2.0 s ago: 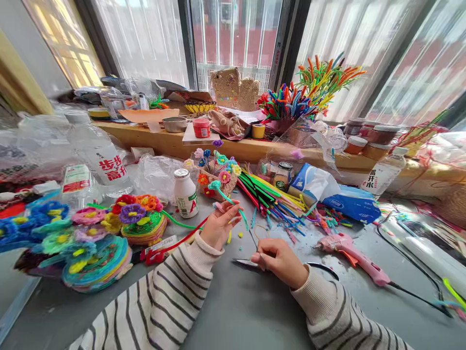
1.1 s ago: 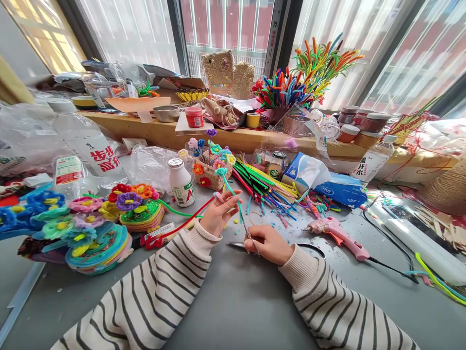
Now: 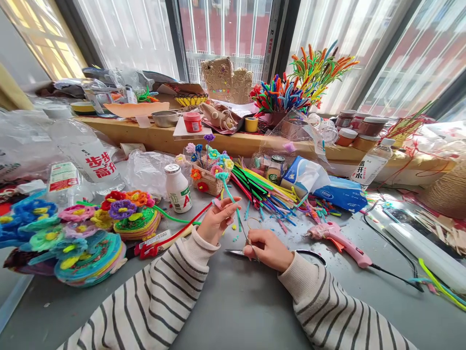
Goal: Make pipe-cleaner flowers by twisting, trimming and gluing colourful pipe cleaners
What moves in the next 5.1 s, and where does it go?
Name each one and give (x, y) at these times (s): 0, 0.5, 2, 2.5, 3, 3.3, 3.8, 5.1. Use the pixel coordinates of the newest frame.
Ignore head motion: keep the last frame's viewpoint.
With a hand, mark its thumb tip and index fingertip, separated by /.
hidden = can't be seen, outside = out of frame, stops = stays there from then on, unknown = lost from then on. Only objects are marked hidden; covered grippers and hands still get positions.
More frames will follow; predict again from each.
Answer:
teal pipe-cleaner flower: (230, 194) (229, 194) (224, 197) (239, 190) (240, 192) (245, 195) (243, 192) (242, 191)
short pink and blue pipe-cleaner pieces: (217, 204) (215, 203) (211, 201) (223, 204) (229, 210) (230, 213) (231, 212) (226, 210)
left hand: (237, 207)/(240, 200) (233, 202)/(237, 198) (228, 199)/(232, 195) (243, 212)/(241, 214) (248, 219)/(242, 225) (246, 220)/(243, 228) (248, 221)/(242, 232) (244, 215)/(239, 224)
right hand: (240, 249)/(253, 258) (239, 245)/(255, 258) (239, 251)/(259, 256) (243, 239)/(261, 249) (245, 240)/(254, 255) (256, 242)/(248, 259) (248, 240)/(252, 255) (252, 241)/(252, 260)

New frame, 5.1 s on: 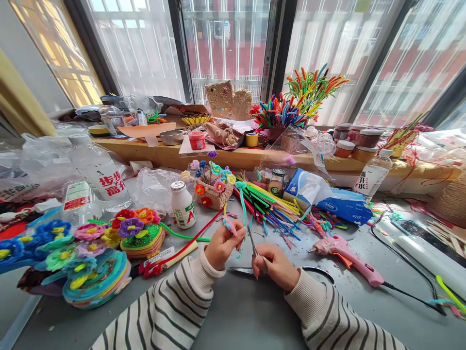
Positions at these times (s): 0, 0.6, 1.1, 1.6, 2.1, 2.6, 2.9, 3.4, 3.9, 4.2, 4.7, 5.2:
teal pipe-cleaner flower: (244, 206) (248, 212) (245, 204) (254, 215) (250, 216) (245, 209) (246, 213) (252, 214) (248, 208) (253, 213) (250, 213) (245, 221)
short pink and blue pipe-cleaner pieces: (229, 226) (237, 233) (233, 228) (232, 229) (237, 232) (234, 229) (232, 229) (237, 233) stops
left hand: (247, 230)/(242, 239) (253, 241)/(246, 251) (248, 233)/(244, 242) (248, 236)/(243, 244) (251, 243)/(244, 249) (248, 238)/(241, 244) (247, 236)/(240, 243) (252, 245)/(244, 252) (248, 240)/(241, 247) (250, 242)/(243, 248) (252, 246)/(244, 252) (250, 238)/(244, 245)
right hand: (255, 258)/(256, 278) (255, 254)/(256, 274) (254, 250)/(256, 274) (254, 256)/(250, 280) (259, 251)/(250, 277) (252, 251)/(260, 273) (259, 253)/(252, 273) (258, 249)/(254, 272) (254, 248)/(263, 268) (262, 251)/(255, 274) (256, 251)/(259, 272) (246, 258)/(259, 274)

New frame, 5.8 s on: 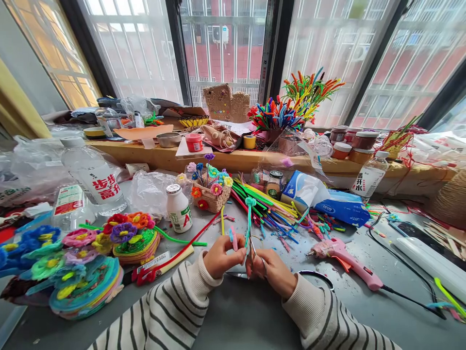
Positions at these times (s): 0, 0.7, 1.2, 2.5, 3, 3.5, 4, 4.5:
teal pipe-cleaner flower: (249, 221) (243, 220) (257, 227) (254, 218) (253, 217) (252, 218) (249, 214) (254, 219)
small metal scissors: (251, 251) (252, 249) (265, 241) (267, 238) (253, 251) stops
short pink and blue pipe-cleaner pieces: (233, 239) (238, 240) (243, 249) (233, 232) (230, 230) (230, 230) (226, 227) (231, 232)
left hand: (249, 251)/(241, 257) (251, 254)/(242, 257) (249, 267)/(242, 268) (252, 243)/(248, 246) (251, 241)/(245, 243) (250, 243)/(244, 245) (247, 236)/(241, 240) (252, 246)/(244, 247)
right hand: (254, 257)/(249, 278) (246, 258)/(258, 274) (254, 245)/(256, 249) (259, 240)/(257, 252) (252, 259)/(250, 273) (246, 260)/(254, 275) (246, 258)/(259, 275) (252, 259)/(250, 276)

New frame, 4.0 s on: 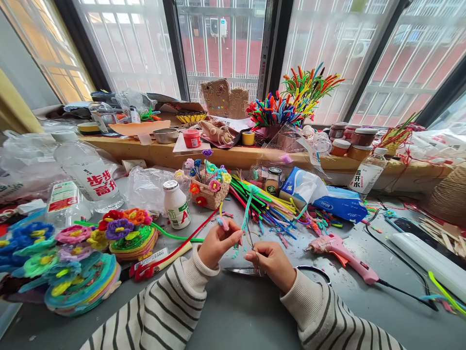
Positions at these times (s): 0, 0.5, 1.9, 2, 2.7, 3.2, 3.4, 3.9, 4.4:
teal pipe-cleaner flower: (247, 211) (252, 216) (254, 220) (261, 232) (244, 217) (247, 224) (246, 224) (242, 222) (246, 228)
small metal scissors: (253, 246) (251, 247) (270, 233) (271, 232) (251, 247) (250, 253) (250, 254) (250, 251) hidden
short pink and blue pipe-cleaner pieces: (224, 224) (229, 229) (230, 229) (236, 234) (226, 229) (228, 229) (228, 230) (226, 229) (230, 232)
left hand: (244, 233)/(239, 237) (249, 242)/(242, 244) (252, 246)/(243, 247) (254, 253)/(246, 253) (247, 238)/(242, 240) (248, 241)/(240, 245) (248, 242)/(241, 246) (246, 237)/(240, 242) (249, 244)/(242, 248)
right hand: (243, 254)/(257, 271) (249, 256)/(248, 272) (259, 232)/(254, 241) (262, 230)/(261, 240) (249, 255)/(245, 265) (244, 265)/(247, 272) (242, 266)/(252, 273) (239, 264)/(258, 273) unknown

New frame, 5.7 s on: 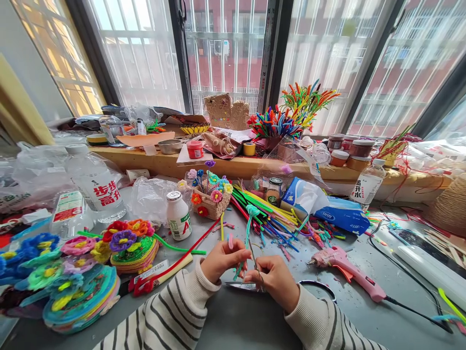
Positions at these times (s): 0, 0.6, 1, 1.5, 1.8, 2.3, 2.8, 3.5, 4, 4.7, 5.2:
teal pipe-cleaner flower: (247, 236) (252, 241) (249, 236) (253, 243) (248, 238) (251, 240) (252, 245) (249, 249) (246, 252) stops
left hand: (250, 252)/(243, 257) (253, 256)/(248, 263) (251, 251)/(247, 259) (254, 260)/(248, 267) (253, 257)/(247, 263) (252, 255)/(246, 263) (254, 259)/(246, 266) (254, 255)/(245, 258) stops
right hand: (243, 274)/(264, 282) (251, 276)/(245, 286) (245, 273)/(261, 285) (253, 275)/(246, 287) (246, 274)/(258, 286) (254, 274)/(244, 286) (253, 270)/(245, 284) (243, 274)/(260, 284) (244, 275)/(255, 289) stops

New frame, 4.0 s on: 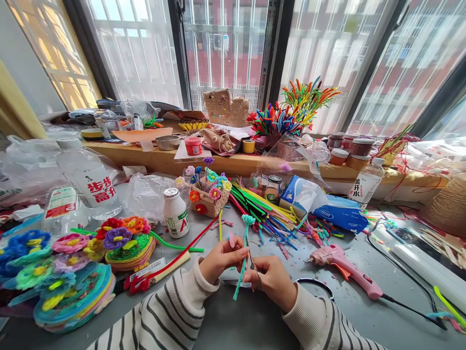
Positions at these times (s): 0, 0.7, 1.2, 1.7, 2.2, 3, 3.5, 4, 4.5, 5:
teal pipe-cleaner flower: (245, 251) (246, 250) (247, 252) (247, 254) (247, 254) (246, 252) (247, 255) (246, 245) (243, 241) (237, 228)
short pink and blue pipe-cleaner pieces: (232, 240) (232, 240) (234, 242) (234, 243) (234, 242) (233, 241) (235, 243) (231, 239) (229, 238) (223, 235)
left hand: (250, 251)/(242, 256) (250, 250)/(242, 255) (251, 253)/(242, 257) (252, 256)/(242, 259) (252, 255)/(244, 259) (252, 254)/(242, 256) (252, 255)/(241, 258) (250, 249)/(245, 253) (247, 244)/(242, 248) (243, 239)/(243, 241)
right hand: (243, 273)/(253, 287) (246, 272)/(254, 288) (244, 272)/(254, 287) (245, 273)/(258, 286) (246, 270)/(256, 285) (244, 268)/(260, 282) (245, 269)/(255, 284) (245, 262)/(264, 278) (244, 263)/(260, 282) (242, 270)/(247, 278)

